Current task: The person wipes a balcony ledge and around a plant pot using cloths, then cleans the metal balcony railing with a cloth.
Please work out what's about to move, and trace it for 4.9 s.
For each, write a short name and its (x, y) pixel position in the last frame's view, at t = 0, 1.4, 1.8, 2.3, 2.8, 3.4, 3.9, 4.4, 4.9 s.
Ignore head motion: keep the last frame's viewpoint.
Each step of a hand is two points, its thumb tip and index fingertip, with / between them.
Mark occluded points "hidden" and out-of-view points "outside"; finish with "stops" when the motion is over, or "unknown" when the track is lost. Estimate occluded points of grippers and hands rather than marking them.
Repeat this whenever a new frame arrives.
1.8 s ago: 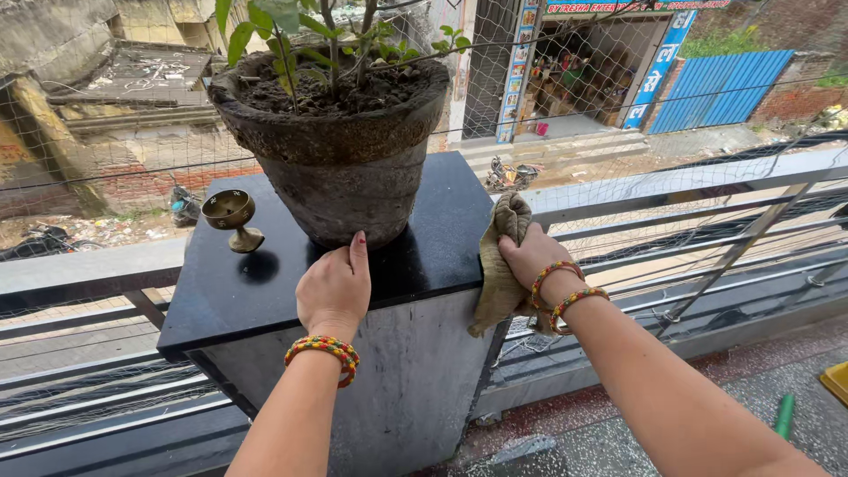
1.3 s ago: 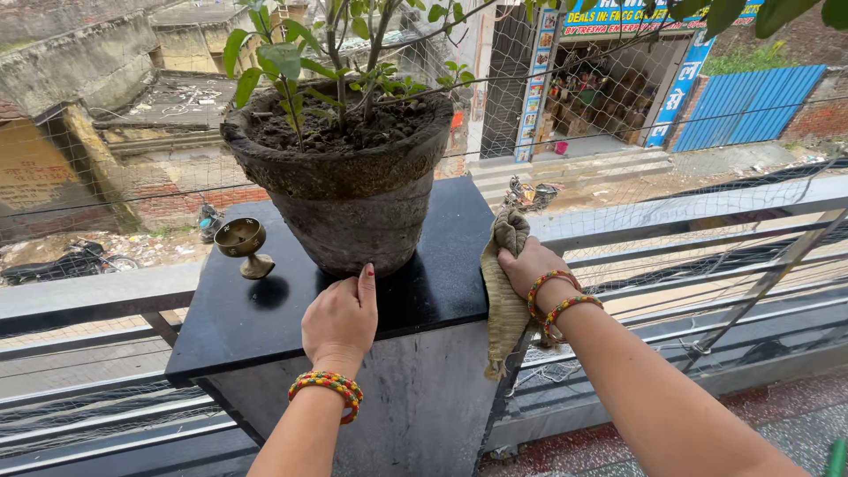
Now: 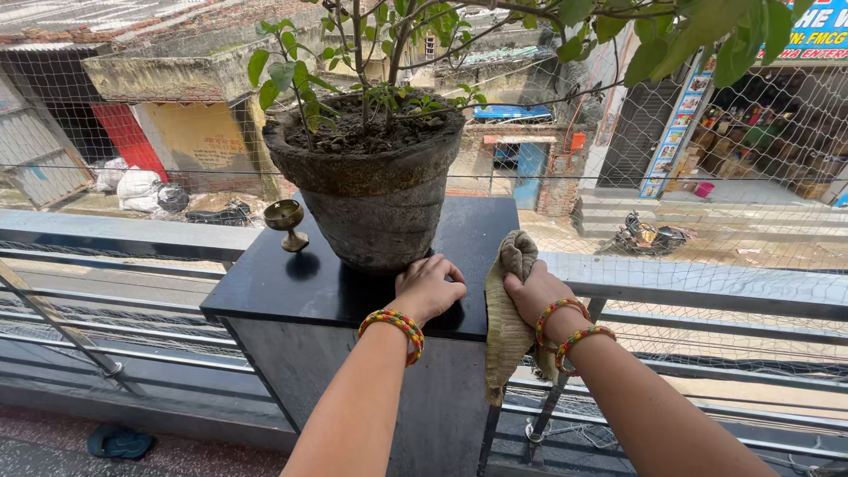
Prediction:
olive-beige cleaning cloth: (510, 305) (508, 303) (537, 331) (488, 312) (483, 251) (485, 273) (539, 286) (561, 276) (578, 277)
left hand: (463, 293)/(462, 286) (447, 252)/(447, 274) (471, 262)/(456, 275) (454, 276)/(445, 253) (446, 277)/(448, 263) (446, 274)/(446, 269) (451, 273)/(447, 269) (457, 277)/(448, 271) (465, 274)/(449, 273)
right hand: (509, 277)/(535, 280) (498, 276)/(525, 265) (526, 315)/(547, 308) (475, 300)/(482, 267) (480, 229)/(495, 213) (492, 256)/(512, 230) (549, 259)/(553, 256) (538, 274)/(559, 254) (578, 296)/(571, 251)

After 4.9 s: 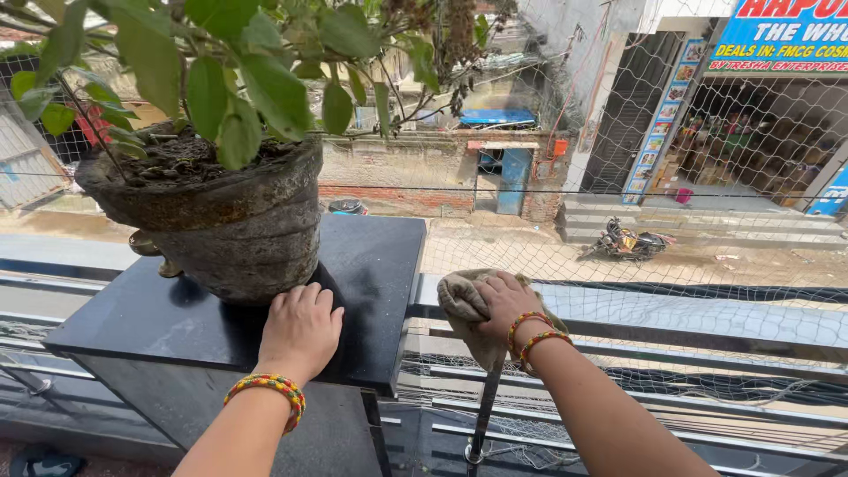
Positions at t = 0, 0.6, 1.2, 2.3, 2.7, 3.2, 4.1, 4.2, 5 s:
olive-beige cleaning cloth: (480, 310) (606, 319) (467, 300) (609, 326) (518, 307) (440, 298) (575, 317) (568, 318) (549, 314)
left hand: (340, 312)/(327, 310) (406, 301)/(392, 259) (404, 306)/(400, 262) (399, 301)/(399, 261) (395, 301)/(397, 259) (391, 306)/(391, 260) (394, 293)/(390, 258) (395, 297)/(391, 261) (491, 316)/(489, 274)
right hand: (478, 330)/(475, 282) (603, 310)/(620, 287) (449, 297)/(470, 273) (604, 330)/(612, 298) (491, 310)/(513, 280) (421, 320)/(421, 277) (556, 335)/(563, 286) (550, 334)/(562, 280) (545, 337)/(540, 280)

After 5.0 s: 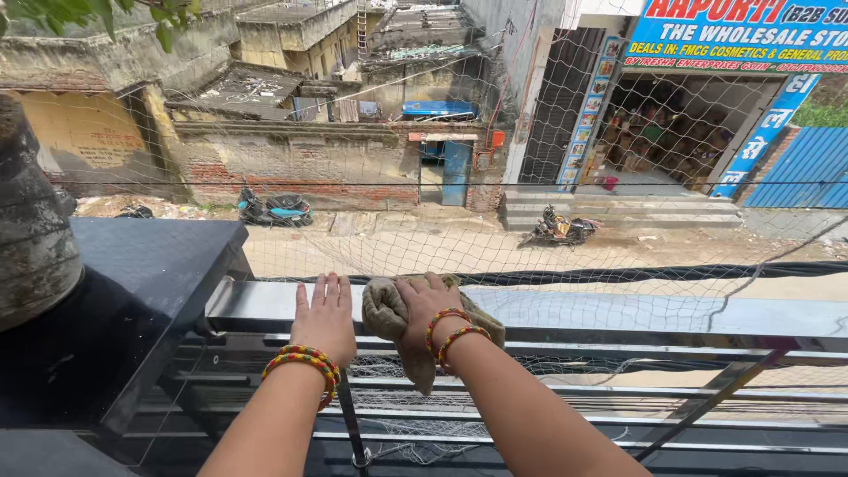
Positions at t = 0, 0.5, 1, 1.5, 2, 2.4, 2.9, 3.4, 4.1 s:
olive-beige cleaning cloth: (408, 318) (553, 310) (636, 318) (570, 322) (451, 313) (501, 317) (607, 316) (590, 311) (638, 318)
left hand: (338, 326)/(340, 275) (407, 321)/(400, 278) (409, 324)/(402, 279) (412, 345)/(400, 283) (422, 347)/(400, 285) (389, 337)/(382, 285) (415, 324)/(405, 275) (506, 317)/(501, 271) (501, 325)/(492, 271)
right hand: (400, 346)/(401, 279) (542, 339)/(536, 272) (631, 345)/(630, 279) (555, 347)/(571, 283) (435, 344)/(436, 277) (490, 348)/(486, 286) (599, 349)/(596, 279) (587, 345)/(578, 276) (622, 350)/(635, 282)

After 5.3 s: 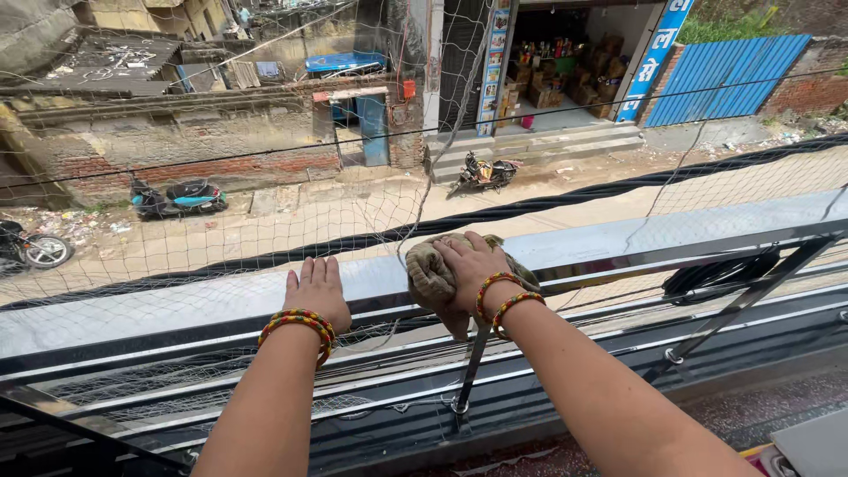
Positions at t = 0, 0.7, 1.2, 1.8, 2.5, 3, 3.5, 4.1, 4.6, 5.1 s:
olive-beige cleaning cloth: (450, 278) (593, 261) (550, 261) (632, 250) (677, 243) (626, 256) (605, 279) (668, 242) (720, 221) (605, 242)
left hand: (332, 308)/(328, 257) (449, 306)/(447, 256) (510, 283)/(506, 234) (521, 304)/(499, 244) (488, 292)/(475, 235) (487, 293)/(480, 240) (503, 276)/(489, 220) (495, 283)/(485, 225) (505, 282)/(487, 221) (493, 283)/(479, 223)
right hand: (444, 316)/(435, 244) (578, 298)/(587, 228) (546, 293)/(541, 231) (631, 287)/(623, 219) (675, 276)/(674, 209) (620, 280)/(632, 235) (600, 259)/(601, 255) (658, 233)/(720, 245) (703, 209)/(768, 212) (582, 231)/(620, 226)

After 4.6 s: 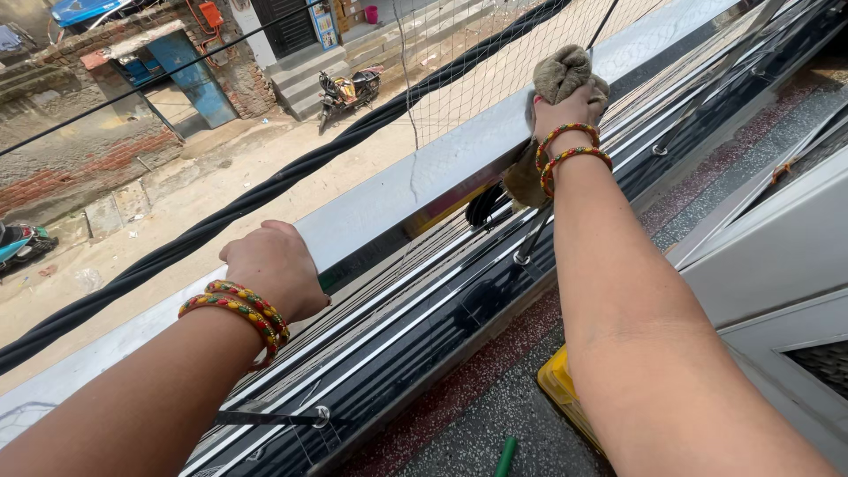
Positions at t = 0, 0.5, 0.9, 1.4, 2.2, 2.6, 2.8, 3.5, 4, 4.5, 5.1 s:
olive-beige cleaning cloth: (559, 106) (432, 190) (517, 137) (502, 146) (375, 244) (478, 173) (522, 141) (571, 96) (530, 114) (425, 200) (354, 247)
left hand: (319, 297)/(267, 222) (304, 305)/(259, 228) (307, 299)/(265, 224) (305, 297)/(266, 225) (334, 281)/(271, 205) (327, 286)/(283, 214) (323, 289)/(293, 243) (317, 279)/(288, 257) (340, 267)/(306, 233) (353, 318)/(332, 237) (159, 405)/(111, 327)
right hand: (537, 98)/(603, 79) (395, 190)/(445, 160) (489, 117)/(530, 98) (478, 136)/(517, 117) (362, 258)/(382, 196) (464, 185)/(488, 134) (511, 157)/(529, 103) (580, 85)/(583, 68) (538, 123)/(525, 89) (399, 228)/(373, 182) (327, 279)/(291, 227)

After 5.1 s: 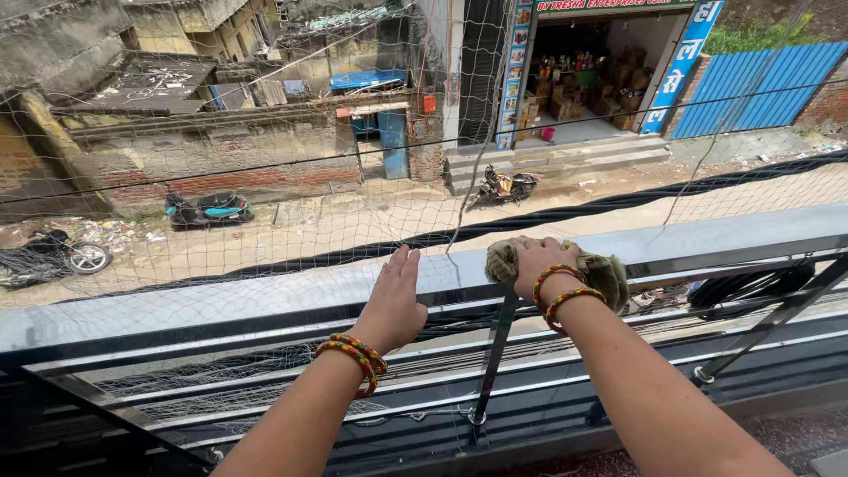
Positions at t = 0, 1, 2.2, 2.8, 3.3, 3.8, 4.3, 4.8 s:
olive-beige cleaning cloth: (550, 270) (438, 278) (353, 288) (275, 293) (211, 299) (190, 321) (139, 373) (91, 335)
left hand: (415, 305)/(413, 251) (318, 318)/(308, 299) (142, 342)/(136, 321) outside outside outside outside outside
right hand: (524, 282)/(511, 242) (436, 282)/(409, 249) (321, 300)/(340, 258) (244, 306)/(268, 271) (165, 313)/(199, 276) (126, 295)/(156, 281) (117, 351)/(97, 320) (38, 306)/(16, 282)

